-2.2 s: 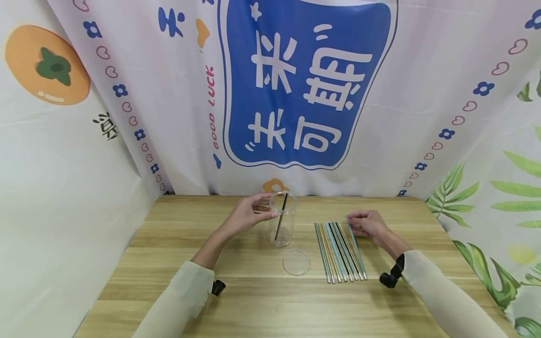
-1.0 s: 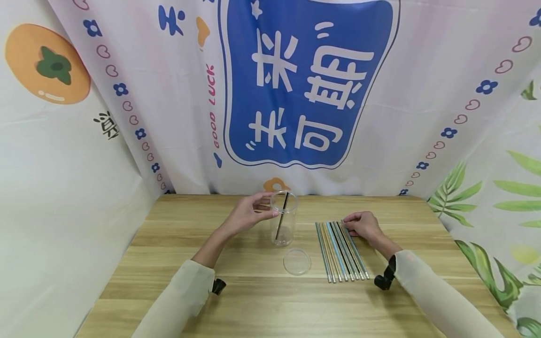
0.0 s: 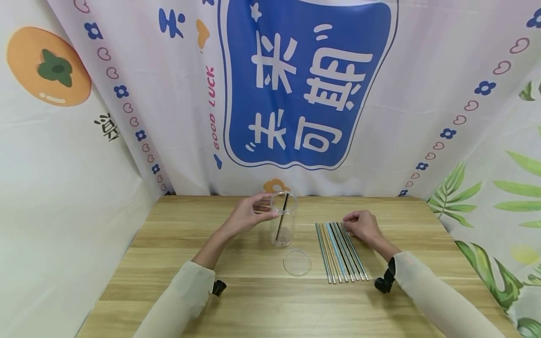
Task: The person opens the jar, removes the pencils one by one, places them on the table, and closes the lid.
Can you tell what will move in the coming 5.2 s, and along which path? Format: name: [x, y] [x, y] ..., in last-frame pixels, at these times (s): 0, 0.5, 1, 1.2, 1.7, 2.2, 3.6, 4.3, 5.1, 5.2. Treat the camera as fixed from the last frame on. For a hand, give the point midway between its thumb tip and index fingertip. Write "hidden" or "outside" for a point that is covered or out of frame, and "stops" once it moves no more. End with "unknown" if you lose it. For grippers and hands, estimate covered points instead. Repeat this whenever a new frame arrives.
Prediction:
right hand: [336, 222] [325, 213] [308, 210] [302, 207] [289, 202] [281, 196] [270, 197] stops

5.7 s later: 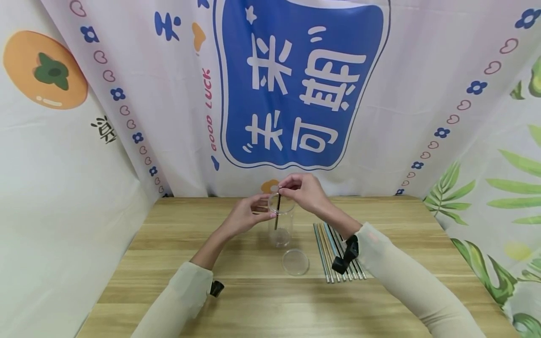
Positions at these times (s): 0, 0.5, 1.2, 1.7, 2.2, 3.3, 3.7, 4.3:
black pencil: [277, 210] [286, 201] [295, 186] [303, 179] [317, 174] [343, 193] [350, 209] [360, 227]
right hand: [271, 190] [282, 179] [298, 161] [311, 153] [326, 149] [342, 162] [342, 176] [349, 195]

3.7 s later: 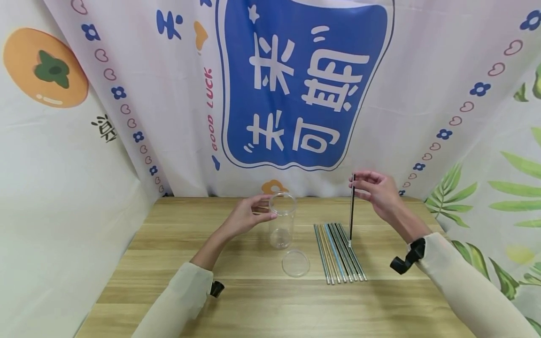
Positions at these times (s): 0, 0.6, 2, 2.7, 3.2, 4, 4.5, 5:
black pencil: [352, 210] [361, 229] [363, 250] [360, 251] stops
right hand: [344, 177] [350, 196] [346, 216] [341, 223] [339, 226] [337, 228] [334, 224] [311, 235]

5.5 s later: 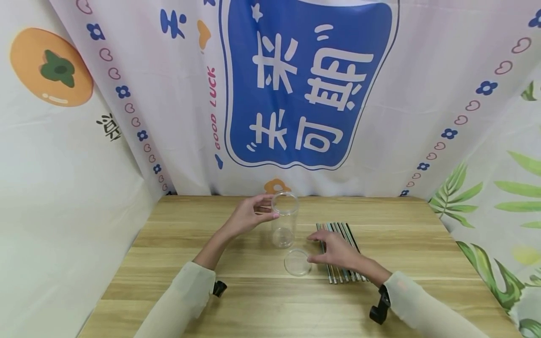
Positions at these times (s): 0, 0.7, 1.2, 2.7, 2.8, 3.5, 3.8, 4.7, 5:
clear round plastic lid: [298, 263] [297, 262] [297, 263] [313, 225] [311, 221] [300, 200] [293, 198] [286, 201] [286, 202]
right hand: [300, 249] [291, 264] [290, 263] [308, 227] [307, 223] [296, 202] [290, 199] [280, 202] [280, 204]

